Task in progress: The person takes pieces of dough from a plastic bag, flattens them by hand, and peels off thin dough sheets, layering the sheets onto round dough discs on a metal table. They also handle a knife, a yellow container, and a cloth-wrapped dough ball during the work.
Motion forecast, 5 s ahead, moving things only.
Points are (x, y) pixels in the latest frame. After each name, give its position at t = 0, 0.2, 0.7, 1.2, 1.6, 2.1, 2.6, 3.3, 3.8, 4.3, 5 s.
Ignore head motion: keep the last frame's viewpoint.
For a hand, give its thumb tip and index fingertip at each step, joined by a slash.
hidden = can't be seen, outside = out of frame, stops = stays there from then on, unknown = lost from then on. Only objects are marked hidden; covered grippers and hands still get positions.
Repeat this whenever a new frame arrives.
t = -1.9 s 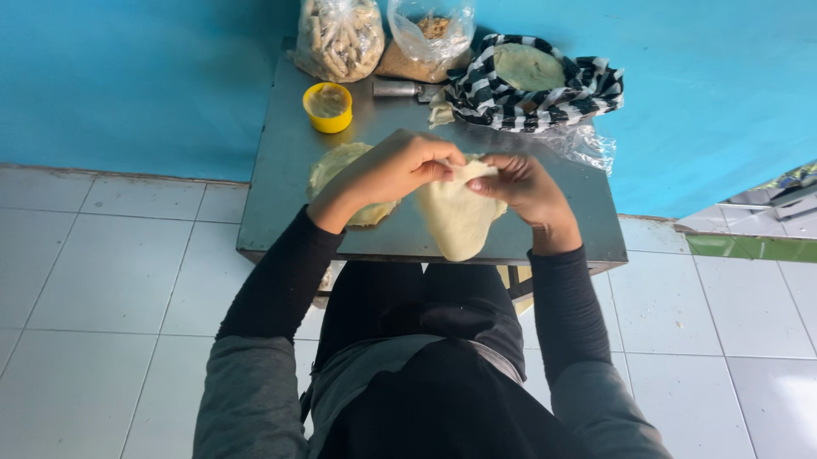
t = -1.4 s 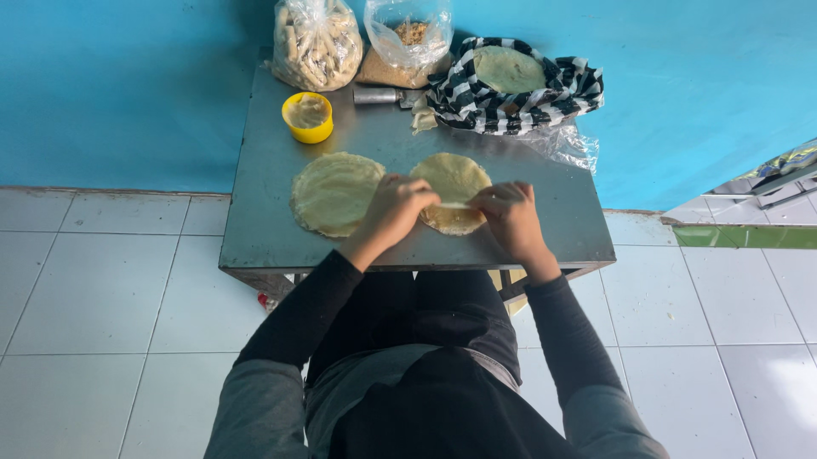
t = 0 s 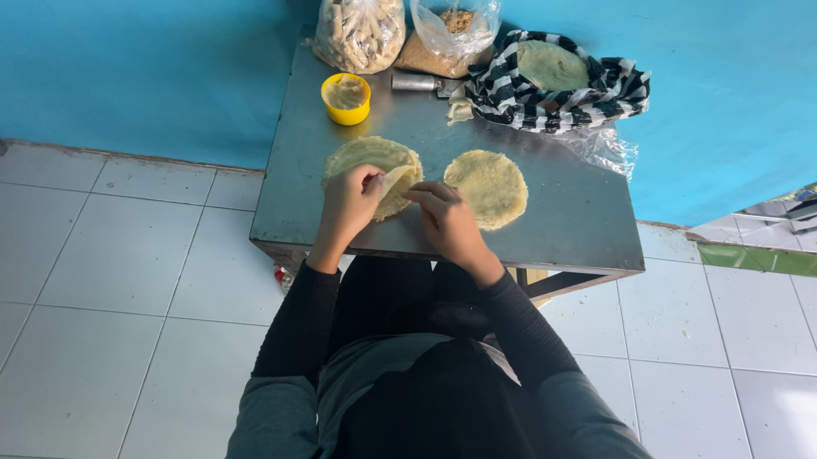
thin round dough sheet: (389, 182) (386, 180) (378, 167) (383, 169) (385, 171) (385, 165) (388, 171) (388, 164) (337, 136) (418, 186) (483, 182)
left hand: (383, 177)/(382, 175) (382, 178)/(384, 169) (381, 172)/(397, 161) (399, 156)/(395, 160) (371, 183)/(380, 170) (378, 155)/(387, 159) (391, 161)/(384, 155) (393, 148)/(385, 146) (330, 86)/(325, 90) (442, 147)/(439, 140) (450, 199)/(462, 201)
right hand: (427, 208)/(408, 194) (410, 207)/(393, 190) (402, 204)/(390, 194) (394, 201)/(379, 187) (393, 205)/(371, 188) (396, 201)/(389, 193) (403, 210)/(391, 198) (402, 198)/(394, 186) (409, 203)/(399, 188) (459, 182)/(473, 136) (506, 209)/(497, 204)

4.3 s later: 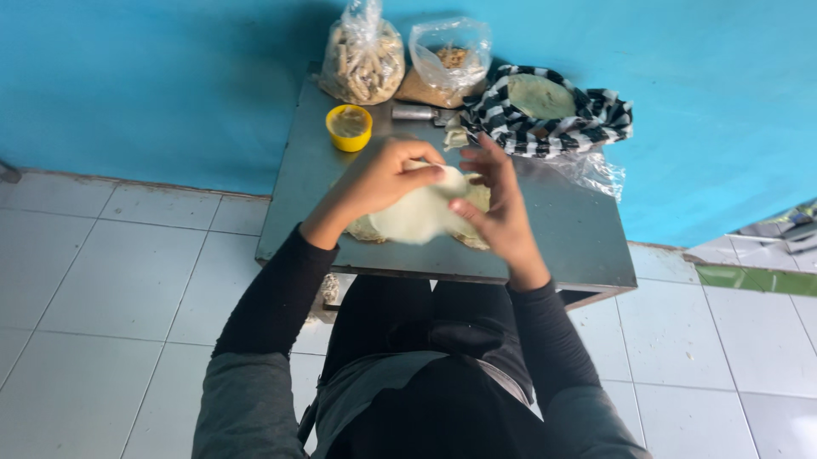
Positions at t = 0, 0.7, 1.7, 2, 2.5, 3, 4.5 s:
thin round dough sheet: (416, 207) (479, 204) stops
thin round dough sheet: (366, 222) (366, 222) (366, 222) (366, 222) (375, 199) (386, 189) (489, 162)
left hand: (439, 172)/(437, 165) (448, 221)/(460, 223) (414, 235)/(412, 211) (403, 235)/(393, 217) (395, 211)/(390, 208) (400, 190)/(382, 180) (477, 160)/(483, 147)
right hand: (456, 204)/(469, 161) (502, 230)/(494, 226) (506, 230)/(494, 221) (444, 232)/(434, 224) (428, 227)/(418, 221) (388, 238)/(383, 207) (521, 170)/(520, 162)

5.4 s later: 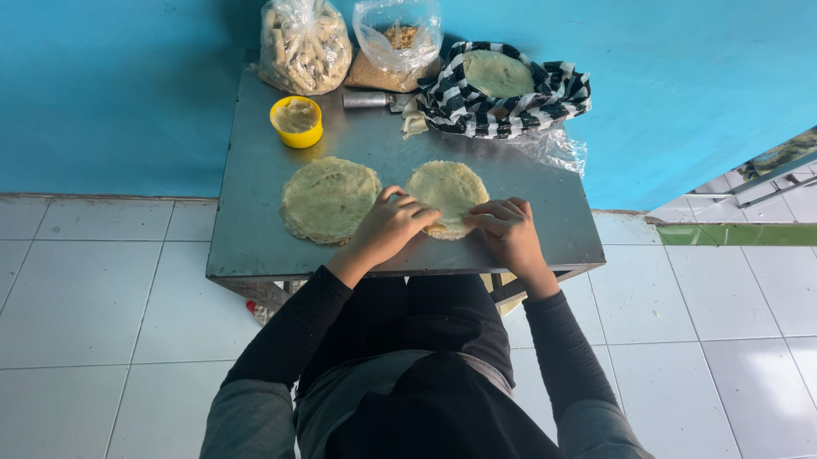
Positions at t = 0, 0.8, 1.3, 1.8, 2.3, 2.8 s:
stack of round dough sheets: (331, 200) (331, 200) (334, 199) (337, 191) (349, 207) (358, 208)
left hand: (422, 221)/(436, 214) (370, 213)/(362, 204) (313, 221)/(292, 201) (309, 212)/(287, 192) (354, 228)/(339, 202) (375, 247)/(348, 202)
right hand: (483, 227)/(469, 218) (386, 217)/(378, 205) (380, 220)/(373, 212) (329, 224)/(322, 207) (375, 237)/(368, 222) (376, 241)/(375, 226)

